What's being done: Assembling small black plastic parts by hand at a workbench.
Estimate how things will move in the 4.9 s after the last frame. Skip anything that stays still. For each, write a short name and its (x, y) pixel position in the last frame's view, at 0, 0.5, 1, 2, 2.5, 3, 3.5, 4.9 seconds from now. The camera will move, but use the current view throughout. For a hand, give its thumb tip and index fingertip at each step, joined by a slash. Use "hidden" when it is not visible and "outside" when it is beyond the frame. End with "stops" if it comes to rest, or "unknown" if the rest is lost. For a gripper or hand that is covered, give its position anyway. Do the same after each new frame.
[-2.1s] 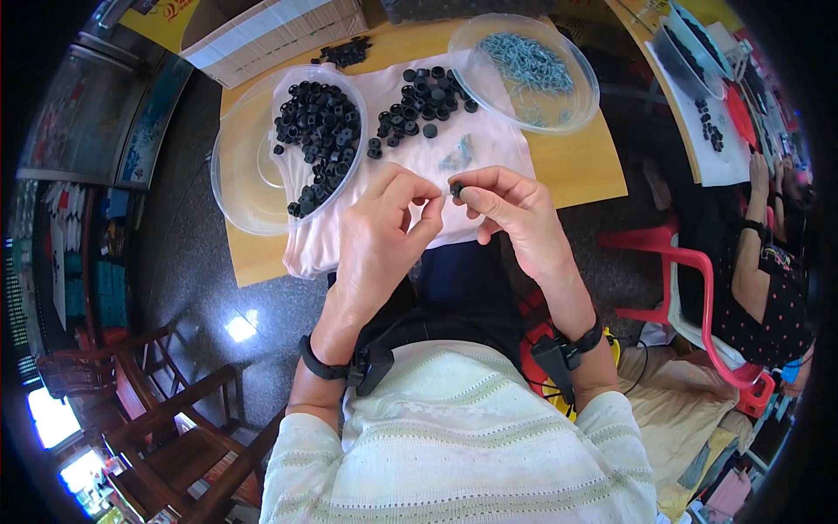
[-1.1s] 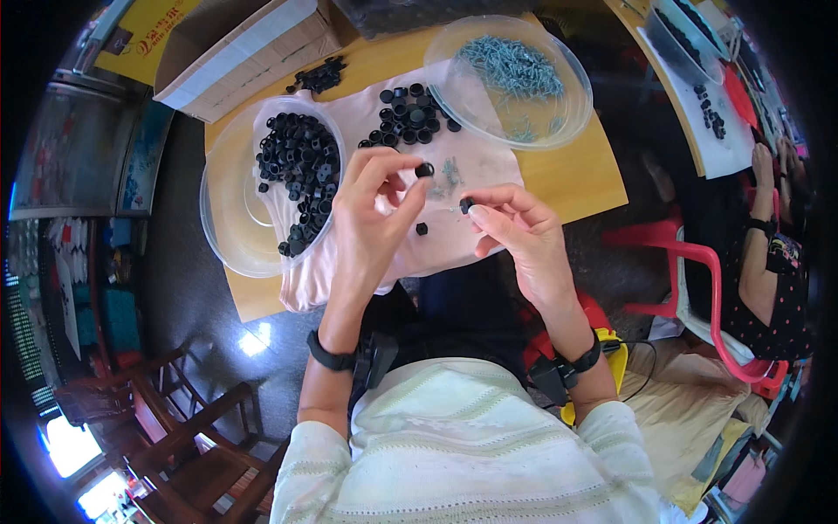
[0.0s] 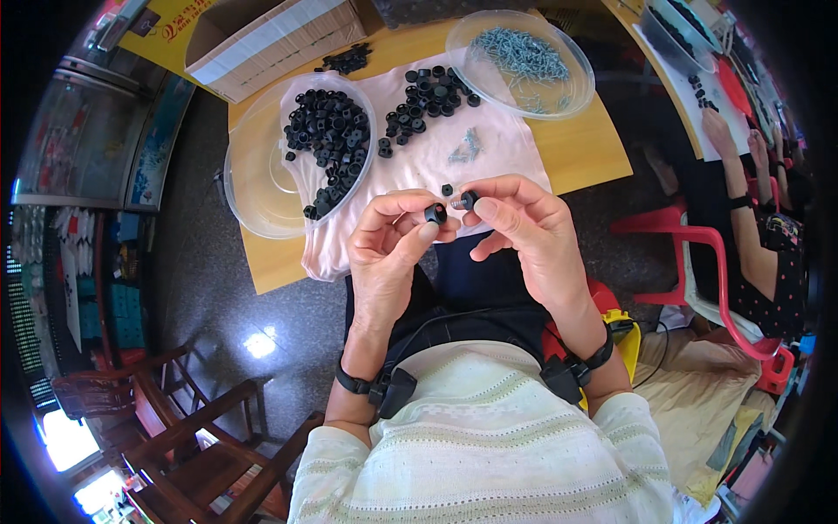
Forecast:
small black plastic insert: (467, 200) (469, 198) (462, 206) (467, 201) (465, 204) (473, 196) (485, 191) (472, 209)
round black plastic cap: (436, 214) (440, 211) (449, 209) (445, 204) (456, 206) (462, 203) (468, 200) (467, 207)
left hand: (430, 224)/(423, 199) (428, 222)/(430, 202) (440, 225)/(433, 200) (430, 218)/(435, 194) (446, 221)/(440, 196) (454, 219)/(450, 198) (464, 217)/(458, 197) (456, 223)/(456, 197)
right hand: (489, 205)/(469, 187) (487, 200)/(469, 189) (470, 220)/(469, 199) (480, 214)/(477, 194) (475, 218)/(478, 197) (485, 203)/(476, 193) (503, 191)/(483, 186) (487, 225)/(483, 197)

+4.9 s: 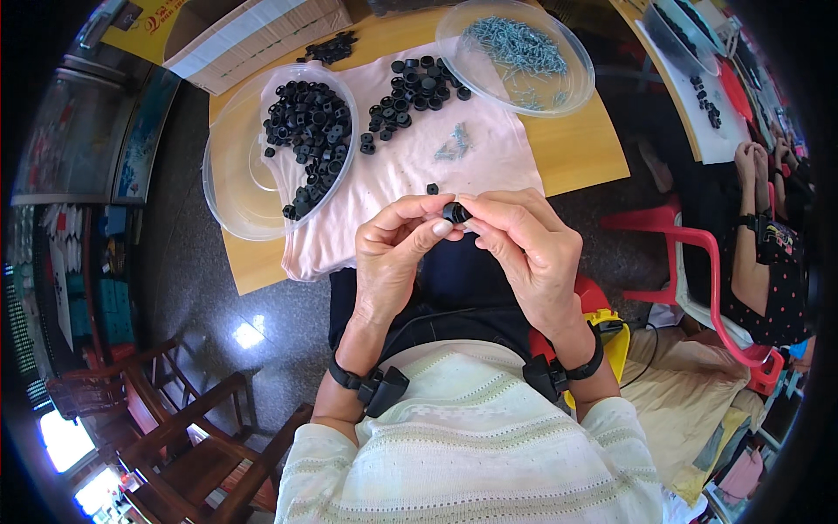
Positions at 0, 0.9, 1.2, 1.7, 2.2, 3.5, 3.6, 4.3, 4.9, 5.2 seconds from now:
small black plastic insert: (460, 212) (470, 208) (465, 205) (457, 212) (462, 229) (474, 238) (483, 221) hidden hidden hidden
round black plastic cap: (453, 212) (461, 211) (460, 208) (455, 214) (461, 231) (470, 237) (480, 221) hidden hidden hidden
left hand: (443, 226)/(442, 199) (452, 227)/(452, 201) (451, 223)/(448, 202) (447, 229)/(441, 219) (457, 244)/(449, 232) (425, 258)/(442, 248) (424, 255)/(434, 241) (431, 206)/(433, 190) (431, 197)/(431, 186) (428, 189)/(425, 175)
right hand: (475, 230)/(471, 201) (483, 218)/(478, 196) (474, 229)/(475, 194) (471, 231)/(468, 200) (474, 244)/(471, 220) (472, 251)/(479, 225) (480, 237)/(488, 206) outside (546, 139)/(557, 160) (560, 130)/(554, 159)

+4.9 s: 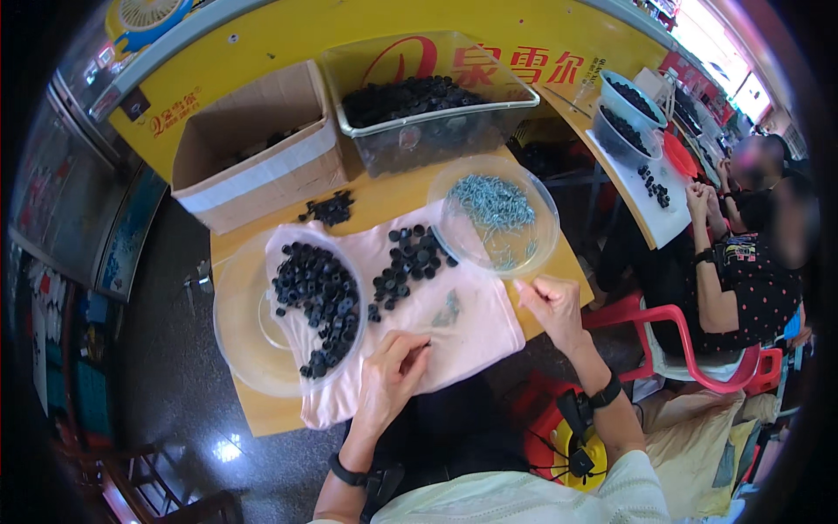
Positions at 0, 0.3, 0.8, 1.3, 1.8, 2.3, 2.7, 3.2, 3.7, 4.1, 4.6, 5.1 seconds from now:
black plastic cap with square socket: hidden hidden hidden hidden hidden (399, 320) (399, 323) (414, 345) (411, 349) (417, 349) (426, 354) (431, 358)
small black plastic piece: (428, 342) (421, 338) (427, 335) (410, 327) stops
left hand: (426, 353)/(425, 343) (423, 347)/(419, 335) (426, 345)/(426, 330) (364, 359)/(355, 340) (341, 366)/(341, 350) (382, 353)/(381, 338) (396, 332)/(393, 314) (399, 351)/(409, 341) (395, 353)/(406, 344) (400, 352)/(412, 346) (415, 356)/(421, 349) (409, 359)/(419, 349)
right hand: (519, 287)/(529, 302) (529, 275)/(526, 300) (540, 273)/(535, 297) (441, 326)/(441, 298) (375, 313)/(380, 298) (439, 325)/(437, 306) (449, 335)/(448, 323) (424, 355)/(422, 337) (430, 357)/(427, 342) (427, 357)/(432, 342) (433, 365)/(441, 351) (438, 370)/(451, 356)

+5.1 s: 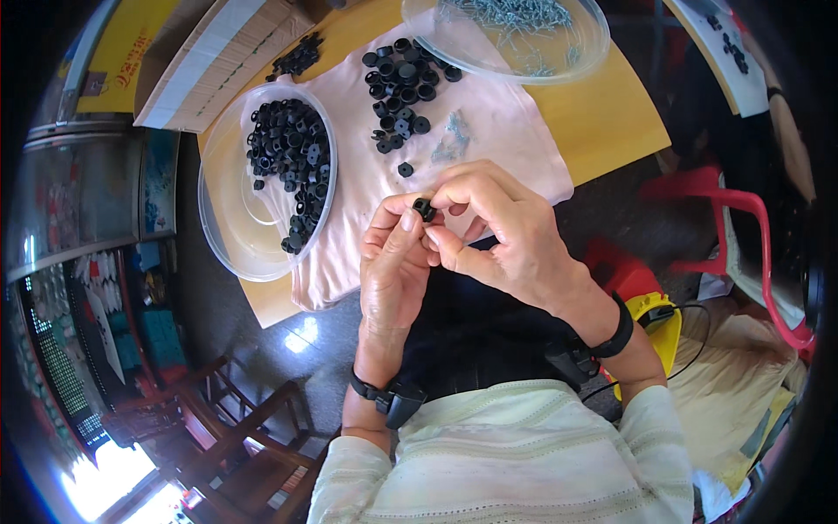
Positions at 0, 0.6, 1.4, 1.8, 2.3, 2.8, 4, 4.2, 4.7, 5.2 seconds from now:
black plastic cap with square socket: (424, 210) (433, 207) (443, 203) (440, 202) (451, 209) (469, 227) (464, 246) (465, 242) (464, 250) (460, 271)
left hand: (404, 213)/(420, 198) (425, 217)/(425, 195) unknown
right hand: (445, 228)/(457, 206) (436, 224)/(446, 204) (445, 214)/(461, 207) (464, 215)/(455, 196) (467, 219)/(465, 197) (484, 229)/(483, 209) (471, 246)/(475, 231) (472, 239)/(477, 230) (479, 249)/(477, 231) (476, 267)/(470, 244)

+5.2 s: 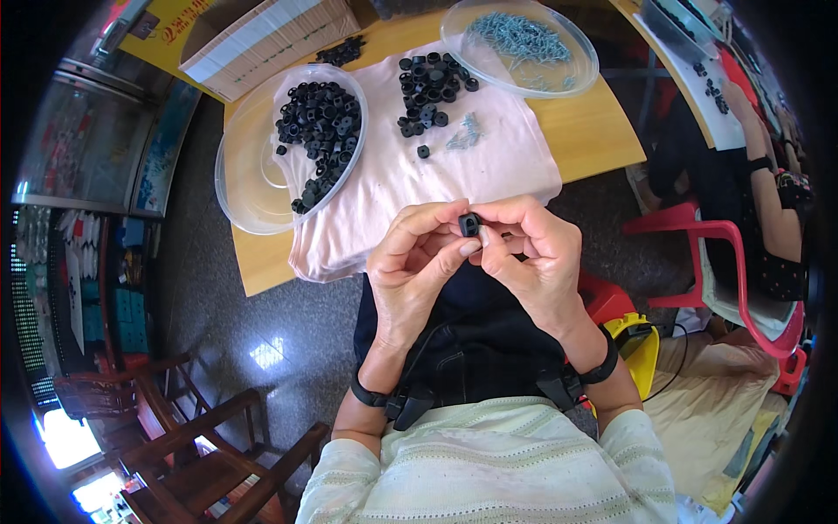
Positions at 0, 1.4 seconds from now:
black plastic cap with square socket: (469, 225) (454, 234)
left hand: (469, 248)/(454, 203) (447, 249)/(444, 220)

